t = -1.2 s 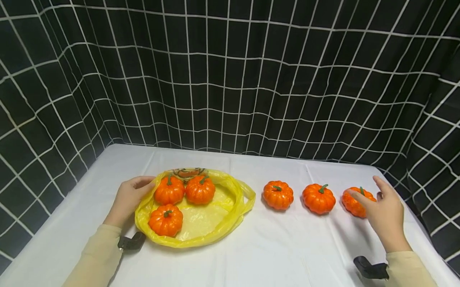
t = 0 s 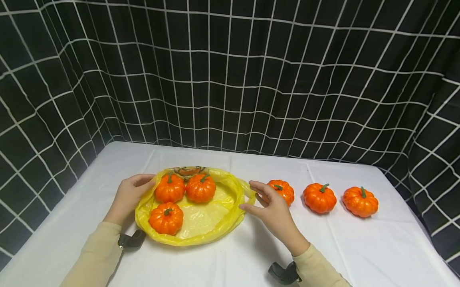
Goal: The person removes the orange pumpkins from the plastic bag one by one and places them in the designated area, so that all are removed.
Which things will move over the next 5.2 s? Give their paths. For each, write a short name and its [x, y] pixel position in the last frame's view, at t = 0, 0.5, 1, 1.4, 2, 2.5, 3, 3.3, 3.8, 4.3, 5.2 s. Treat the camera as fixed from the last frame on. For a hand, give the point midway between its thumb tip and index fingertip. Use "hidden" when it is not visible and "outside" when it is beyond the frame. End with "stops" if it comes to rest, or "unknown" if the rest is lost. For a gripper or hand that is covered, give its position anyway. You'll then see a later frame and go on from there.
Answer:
small orange pumpkin: [166, 218] [166, 218] [166, 218] [166, 218] [166, 218] [166, 218] [167, 218] [171, 217] [202, 215] [241, 218] [278, 231]
right hand: [253, 189] [226, 191] [209, 196] [195, 199] [186, 204] [184, 208] [184, 208] [188, 207] [218, 205] [254, 209] [287, 221]

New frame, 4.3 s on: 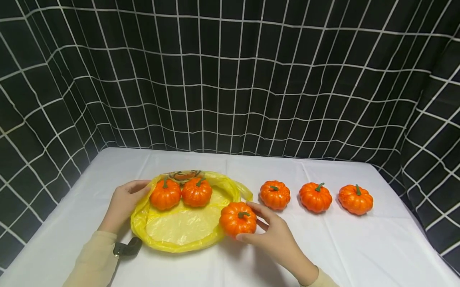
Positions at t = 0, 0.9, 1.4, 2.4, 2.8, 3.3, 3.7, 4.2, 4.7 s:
small orange pumpkin: [238, 220] [275, 231] [281, 235] [283, 237] stops
right hand: [250, 211] [284, 221] [288, 224] [291, 227] [291, 227] [293, 226] [299, 220] [286, 211] [250, 201]

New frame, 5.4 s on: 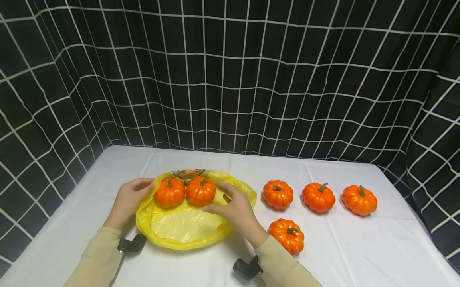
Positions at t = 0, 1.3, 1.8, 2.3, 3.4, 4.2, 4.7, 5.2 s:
small orange pumpkin: [201, 191] [201, 191] [200, 193] [199, 194] [207, 193] [227, 194] [248, 193] [270, 197]
right hand: [222, 189] [216, 185] [216, 187] [216, 187] [223, 186] [244, 187] [262, 188] [284, 192]

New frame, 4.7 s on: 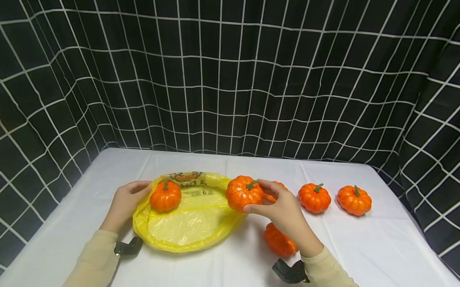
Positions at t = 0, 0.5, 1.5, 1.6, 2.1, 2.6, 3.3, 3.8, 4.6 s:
small orange pumpkin: [244, 194] [266, 198] [312, 209] [316, 211] [325, 223] [331, 229] [330, 235] stops
right hand: [259, 189] [280, 193] [323, 204] [326, 206] [334, 213] [339, 220] [338, 225] [338, 229] [339, 229]

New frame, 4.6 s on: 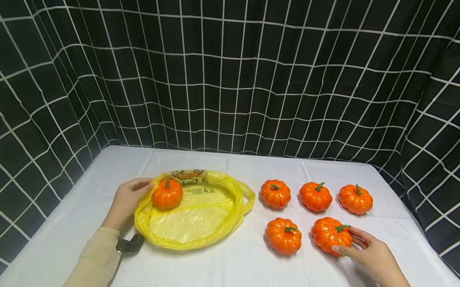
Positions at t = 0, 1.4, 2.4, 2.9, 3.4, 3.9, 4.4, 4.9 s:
small orange pumpkin: [167, 193] [167, 193] [167, 193] [167, 193] [167, 194] [167, 194] [167, 193] [177, 197]
right hand: [340, 228] [251, 192] [195, 188] [187, 186] [183, 186] [185, 186] [184, 186] [195, 188]

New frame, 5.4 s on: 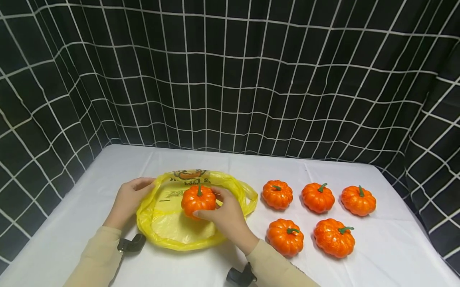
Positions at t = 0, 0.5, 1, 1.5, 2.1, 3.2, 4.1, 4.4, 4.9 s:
small orange pumpkin: [199, 202] [221, 198] [252, 193] [293, 197] [335, 199] [377, 217] [379, 229] stops
right hand: [215, 194] [237, 191] [266, 187] [304, 191] [345, 192] [384, 208] [386, 220] [386, 221] [388, 225]

